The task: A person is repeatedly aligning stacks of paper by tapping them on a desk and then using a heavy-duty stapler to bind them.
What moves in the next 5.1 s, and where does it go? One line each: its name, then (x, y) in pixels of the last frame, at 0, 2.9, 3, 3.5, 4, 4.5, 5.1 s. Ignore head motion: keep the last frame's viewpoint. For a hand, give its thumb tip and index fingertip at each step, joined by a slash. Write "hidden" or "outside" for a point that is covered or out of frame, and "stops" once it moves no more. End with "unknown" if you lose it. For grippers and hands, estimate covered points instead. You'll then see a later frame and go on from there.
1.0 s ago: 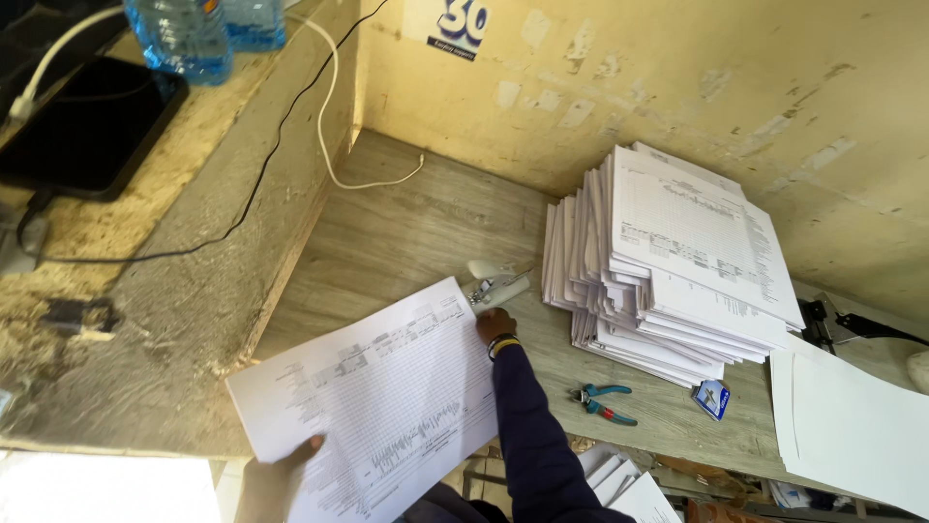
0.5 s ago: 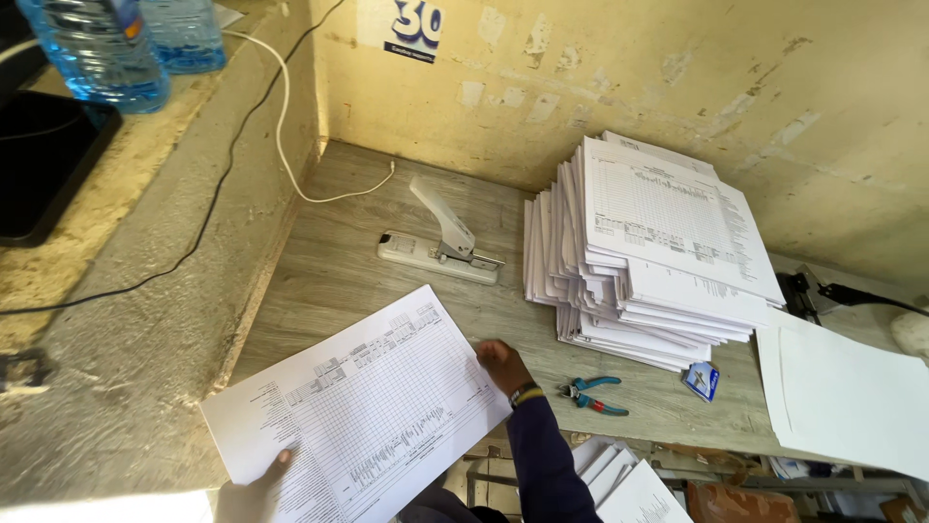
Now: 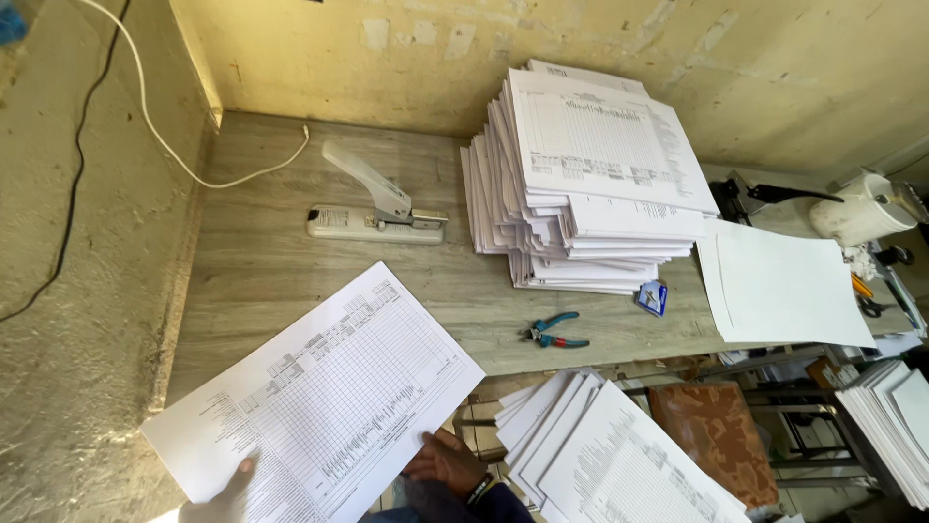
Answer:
white heavy-duty stapler: (376, 215) (387, 219) (392, 224) (393, 184) (387, 186) stops
set of printed forms: (319, 411) (618, 424) stops
set of printed forms: (607, 141) (607, 141) (607, 141) (607, 141) (607, 149) (607, 149) (623, 155)
left hand: (253, 462)/(233, 477) (372, 261)/(355, 218) (382, 264)/(355, 226) (412, 220)/(365, 204) (404, 241)/(367, 228) (381, 281)/(373, 284) (373, 291)/(378, 295)

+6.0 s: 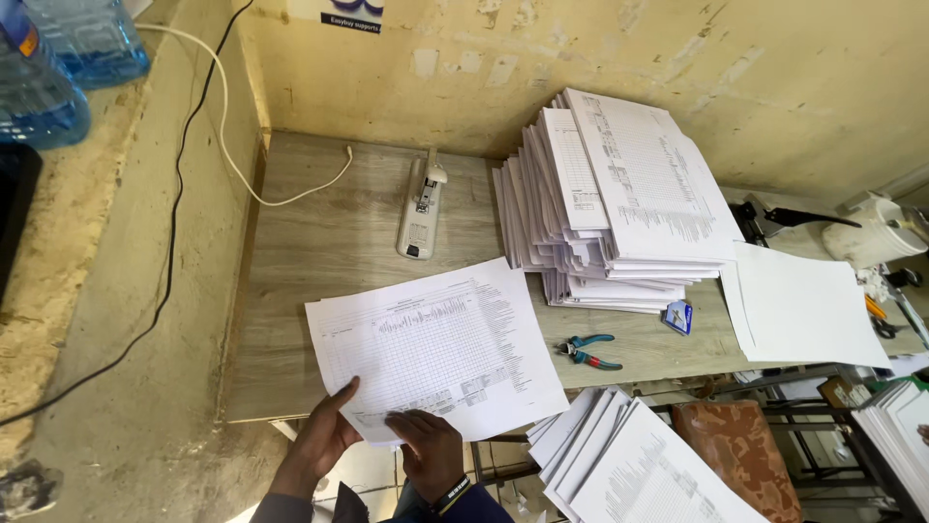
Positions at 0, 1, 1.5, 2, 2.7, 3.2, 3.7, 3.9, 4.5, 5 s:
set of printed forms: (433, 353) (420, 357) (423, 360) (396, 373) (408, 362) (424, 356) (417, 370) (428, 363) (448, 306) (444, 300)
teal-handled pliers: (585, 352) (600, 325) stops
left hand: (359, 389)/(371, 380) (333, 382)/(344, 378) (340, 377)/(342, 368) (317, 367)/(309, 352) (361, 355)/(344, 323) (342, 347)/(328, 327) (373, 343)/(355, 311) (351, 345)/(350, 321) (369, 329)/(335, 299) (359, 316)/(346, 310)
right hand: (410, 448)/(387, 425) (589, 338)/(599, 315) unknown

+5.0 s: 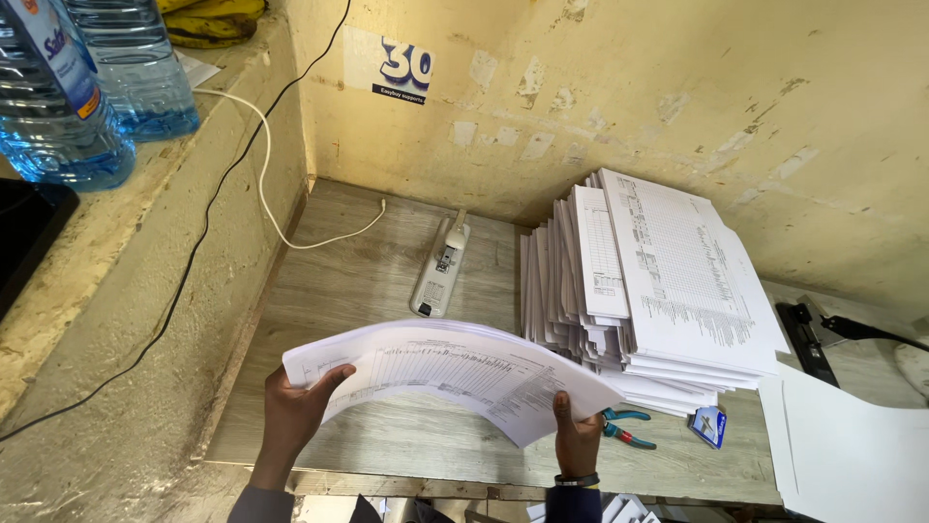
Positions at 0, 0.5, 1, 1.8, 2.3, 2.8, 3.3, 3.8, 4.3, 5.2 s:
set of printed forms: (447, 370) (454, 351) (446, 371) (442, 373) (417, 375) (462, 354) (495, 301) (461, 337) (490, 319) (491, 342)
left hand: (353, 378)/(343, 369) (358, 360)/(350, 352) (349, 380)/(337, 387) (341, 375)/(329, 357) (451, 368)/(458, 376) (417, 336)/(397, 348) (400, 337)/(394, 324) (396, 358)/(387, 350) (415, 343)/(412, 333) (397, 366)/(398, 363)
right hand: (563, 406)/(560, 404) (576, 394)/(572, 404) (557, 410)/(572, 395) (534, 413)/(535, 405) (531, 414)/(531, 397) (569, 438)/(545, 373) (546, 376)/(537, 390) (527, 394)/(521, 413) (527, 388)/(519, 383) (539, 398)/(526, 416)

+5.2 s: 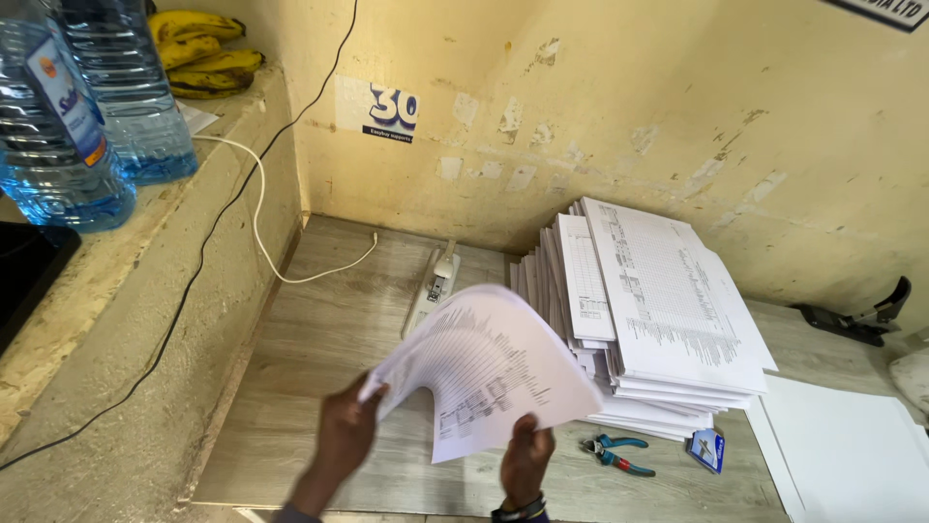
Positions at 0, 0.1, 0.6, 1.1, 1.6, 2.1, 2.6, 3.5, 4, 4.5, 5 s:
set of printed forms: (479, 366) (475, 353) (460, 361) (437, 364) (463, 368) (493, 369) (484, 370) (483, 362) (481, 366) (444, 364) (452, 364)
left hand: (386, 391)/(388, 389) (374, 375)/(378, 379) (379, 417)/(373, 391) (385, 428)/(392, 398) (354, 400)/(363, 384) (386, 418)/(388, 382) (379, 422)/(395, 395) (401, 382)/(384, 362) (411, 379)/(396, 373) (389, 393)/(374, 375) (388, 394)/(375, 380)
right hand: (529, 421)/(517, 440) (550, 403)/(540, 425) (495, 433)/(513, 407) (450, 437)/(465, 421) (535, 416)/(541, 411) (530, 437)/(527, 468) (521, 449)/(508, 468) (543, 405)/(536, 431) (543, 387)/(537, 386) (513, 402)/(512, 397) (509, 402)/(514, 393)

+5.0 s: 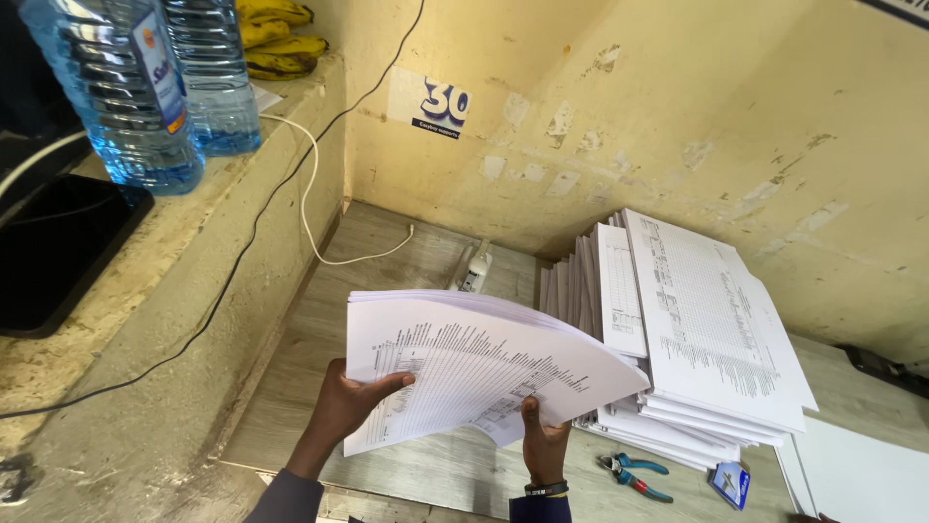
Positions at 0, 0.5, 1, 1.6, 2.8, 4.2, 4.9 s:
set of printed forms: (479, 363) (503, 363) (496, 371) (498, 370) (508, 375) (537, 357) (508, 379)
left hand: (416, 385)/(404, 370) (428, 385)/(417, 383) (424, 376)/(417, 368) (424, 381)/(416, 370) (429, 392)/(421, 384) (449, 364)/(441, 370) (445, 356)/(427, 379)
right hand: (531, 409)/(537, 400) (542, 412)/(547, 405) (524, 423)/(527, 407) (534, 416)/(528, 424) (534, 422)/(530, 420) (552, 409)/(551, 405) (527, 428)/(533, 418)

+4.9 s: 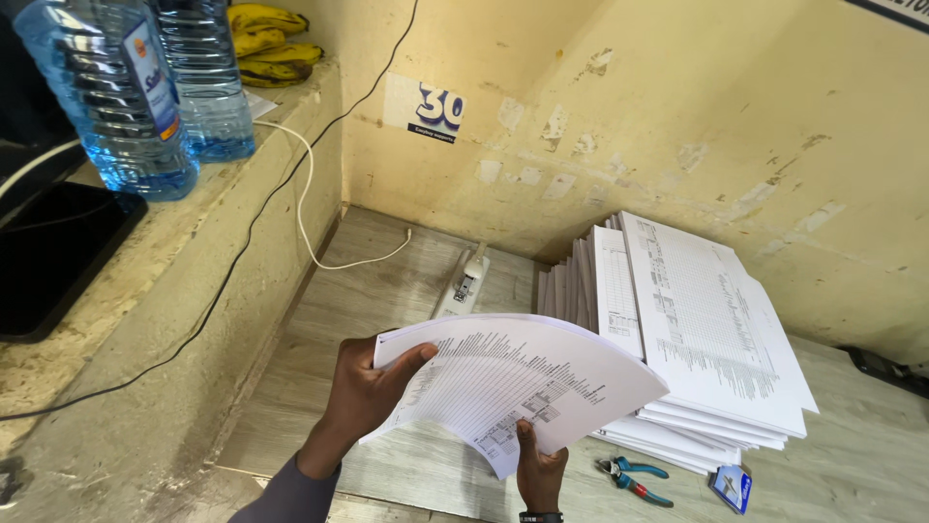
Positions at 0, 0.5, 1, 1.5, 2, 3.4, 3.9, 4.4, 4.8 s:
set of printed forms: (501, 381) (499, 383) (499, 382) (496, 377) (498, 379) (497, 384) (515, 362) (504, 379) (499, 379)
left hand: (434, 357)/(416, 380) (428, 351)/(428, 354) (429, 378)/(422, 373) (423, 380)/(419, 375) (425, 379)/(421, 375) (413, 400)/(409, 395) (421, 385)/(413, 392) (422, 384)/(417, 378) (423, 356)/(419, 352)
right hand: (522, 430)/(528, 421) (521, 430)/(526, 421) (522, 428)/(528, 420) (519, 430)/(523, 421) (522, 429)/(526, 421) (520, 441)/(523, 435) (530, 423)/(532, 417) (511, 436)/(510, 442) (532, 425)/(528, 426)

